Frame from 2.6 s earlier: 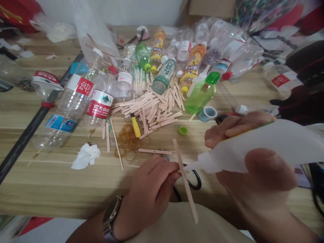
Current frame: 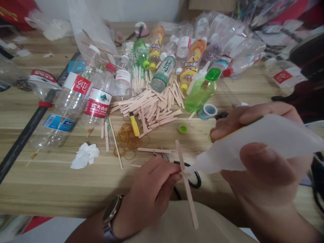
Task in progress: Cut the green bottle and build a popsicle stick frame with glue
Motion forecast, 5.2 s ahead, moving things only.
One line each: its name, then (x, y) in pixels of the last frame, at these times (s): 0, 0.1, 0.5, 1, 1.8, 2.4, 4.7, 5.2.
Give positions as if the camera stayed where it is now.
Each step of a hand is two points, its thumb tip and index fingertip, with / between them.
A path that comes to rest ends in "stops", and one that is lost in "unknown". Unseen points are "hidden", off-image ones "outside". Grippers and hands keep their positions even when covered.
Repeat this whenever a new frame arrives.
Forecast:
white translucent glue bottle: (259, 143) (261, 147) (261, 150) (262, 154) hidden hidden hidden hidden
right hand: (236, 147)/(241, 124) (243, 151)/(244, 126) unknown

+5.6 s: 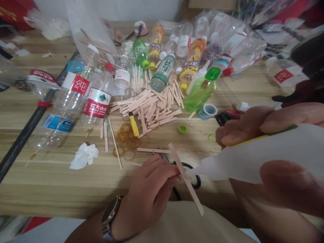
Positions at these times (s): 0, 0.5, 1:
popsicle stick mounted on a thin skewer: (185, 178) (180, 177) (179, 184)
left hand: (175, 174)/(183, 180) (173, 174)/(185, 175) (174, 174)/(182, 173)

